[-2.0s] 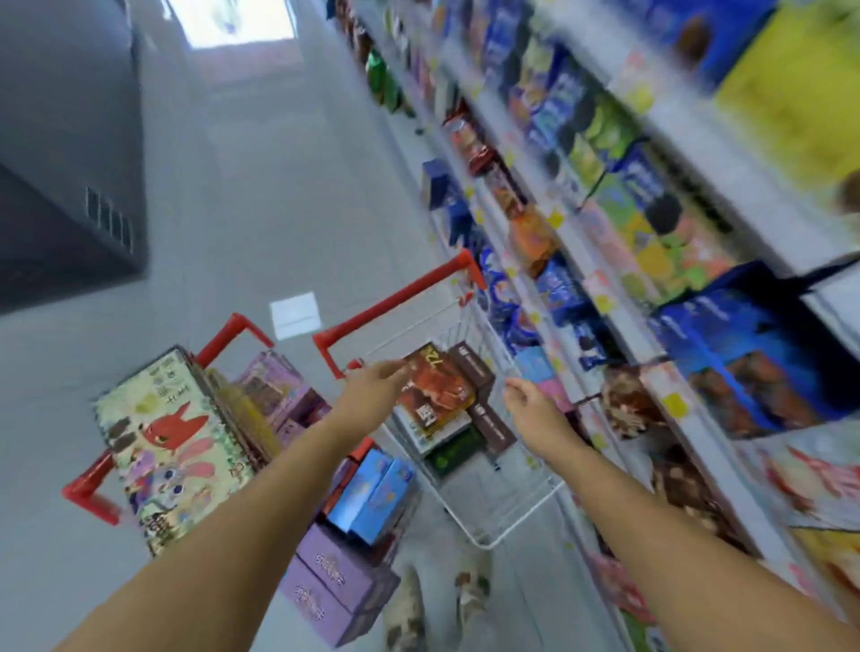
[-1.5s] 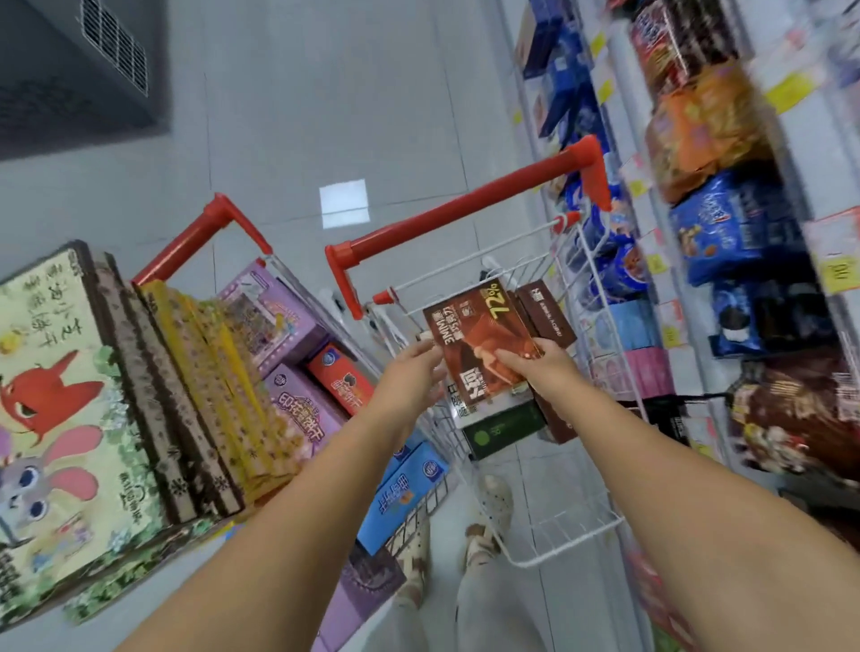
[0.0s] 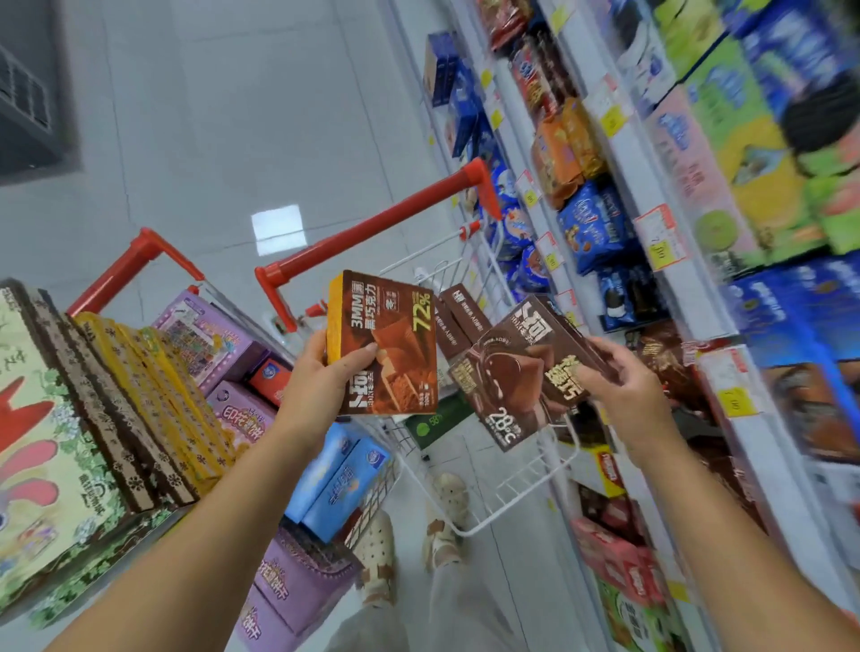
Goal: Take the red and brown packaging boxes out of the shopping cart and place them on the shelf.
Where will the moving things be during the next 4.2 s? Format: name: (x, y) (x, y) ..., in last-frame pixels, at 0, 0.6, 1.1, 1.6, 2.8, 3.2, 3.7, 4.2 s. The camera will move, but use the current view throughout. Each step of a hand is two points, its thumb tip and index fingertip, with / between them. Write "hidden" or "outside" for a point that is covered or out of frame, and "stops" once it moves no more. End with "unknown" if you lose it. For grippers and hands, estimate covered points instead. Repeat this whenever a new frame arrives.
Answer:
red-brown 72% dark chocolate box: (383, 344) (668, 502) hidden hidden hidden hidden hidden hidden
brown 28°C truffle box: (531, 372) outside hidden hidden hidden hidden hidden hidden
left hand: (375, 346)/(364, 329) (619, 453)/(606, 345) unknown
right hand: (571, 366)/(579, 339) outside unknown

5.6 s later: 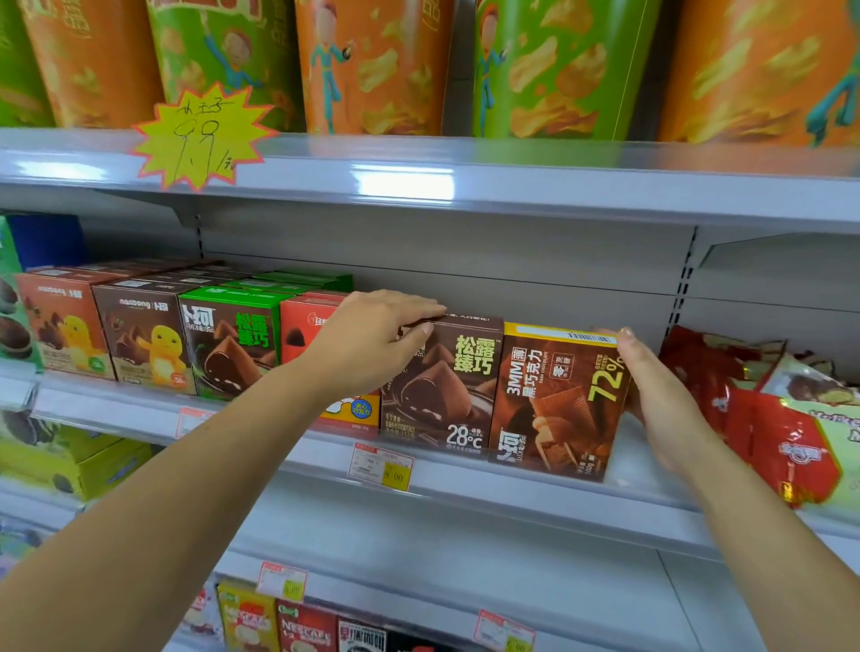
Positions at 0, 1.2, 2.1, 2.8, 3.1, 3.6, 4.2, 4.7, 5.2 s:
left hand: (430, 322)/(444, 303) outside/(31, 471) (6, 491)/(30, 486) outside outside outside outside outside outside
right hand: (614, 328)/(584, 335) (86, 472)/(64, 471) (39, 475)/(19, 461) outside outside outside outside outside outside

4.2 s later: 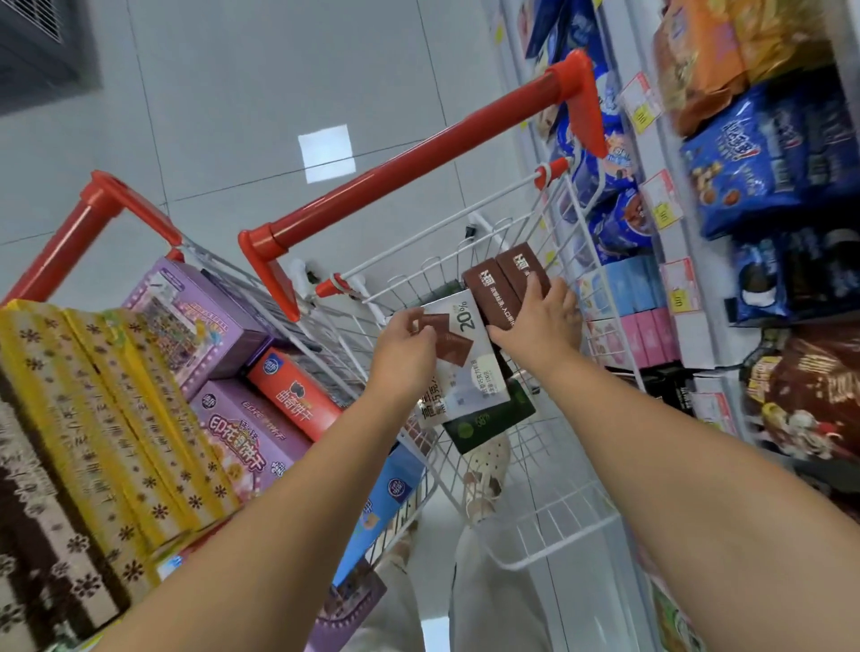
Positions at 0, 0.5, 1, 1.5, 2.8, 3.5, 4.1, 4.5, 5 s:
brown 28°C truffle box: (493, 296) (494, 294) (730, 373) hidden hidden hidden hidden hidden hidden
brown 28°C truffle box: (524, 274) (526, 267) outside hidden hidden hidden hidden hidden hidden
white chocolate box: (460, 358) (458, 351) (384, 608) hidden hidden hidden hidden hidden hidden

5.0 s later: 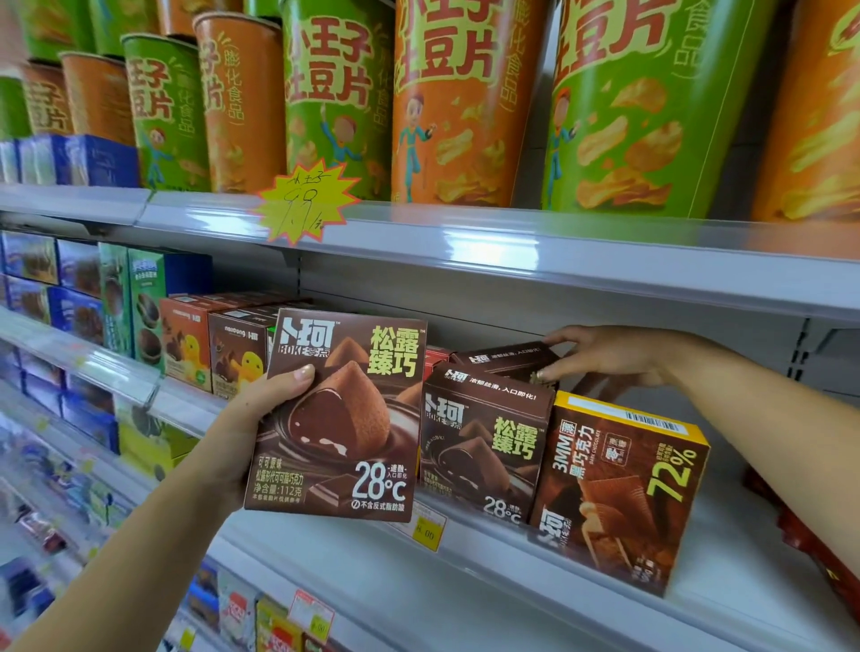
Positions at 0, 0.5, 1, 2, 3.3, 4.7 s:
brown 28°C truffle box: (337, 414) (351, 427) (406, 403) (785, 461) (537, 358) hidden
brown 28°C truffle box: (504, 360) (522, 360) (542, 371) (542, 371) (542, 371) hidden
left hand: (320, 407)/(351, 398) (341, 391)/(357, 404) (401, 374)/(405, 357) (529, 373)/(542, 355) (494, 331)/(489, 333) (99, 431)/(148, 405)
right hand: (538, 379)/(536, 349) (533, 367)/(538, 355) (514, 307)/(489, 304) (771, 409)/(779, 357) (563, 400)/(537, 347) (192, 407)/(175, 397)

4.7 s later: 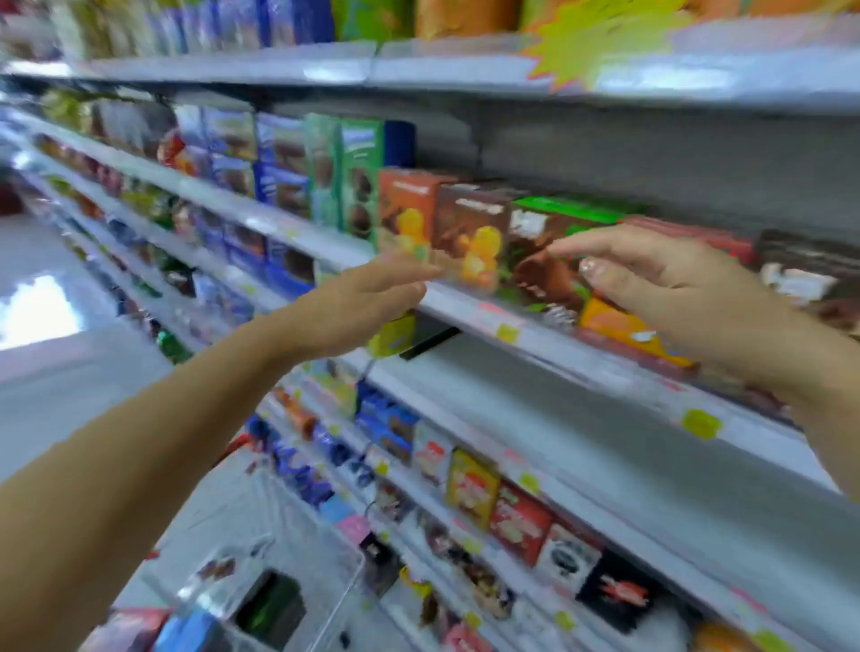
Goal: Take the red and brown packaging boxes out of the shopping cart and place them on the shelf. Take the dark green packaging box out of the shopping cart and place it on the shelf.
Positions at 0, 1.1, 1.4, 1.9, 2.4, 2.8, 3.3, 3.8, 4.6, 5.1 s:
white chocolate box: (223, 581) (223, 581) (207, 574) (245, 503) (243, 535) (216, 506) (216, 506) (216, 506) (216, 506) hidden
dark green chocolate truffles box: (273, 608) (273, 608) (273, 608) (273, 608) (273, 608) (273, 608) (252, 604) (232, 517) (165, 532) (168, 530)
dark green chocolate truffles box: hidden hidden hidden (209, 551) (209, 551) (209, 551) (211, 550) (172, 492) (165, 511) (166, 523)
dark green chocolate truffles box: hidden hidden hidden (208, 558) (208, 558) (208, 558) (208, 558) hidden hidden (241, 510)
left hand: (422, 286)/(446, 268) (167, 555)/(174, 542) (175, 583)/(179, 575) (171, 585)/(173, 579) (182, 573)/(182, 568) (184, 575)/(183, 568) (195, 567)/(184, 566) (207, 521)/(205, 527) (156, 537)/(164, 548) (150, 537)/(163, 552)
right hand: (574, 262)/(543, 252) (236, 549)/(239, 552) (215, 581)/(239, 577) (264, 511)/(278, 506) (277, 553)/(286, 542) (277, 593)/(239, 571) (266, 597)/(242, 563) (233, 487)/(230, 506) (255, 573)/(237, 562) (254, 515)/(264, 502)

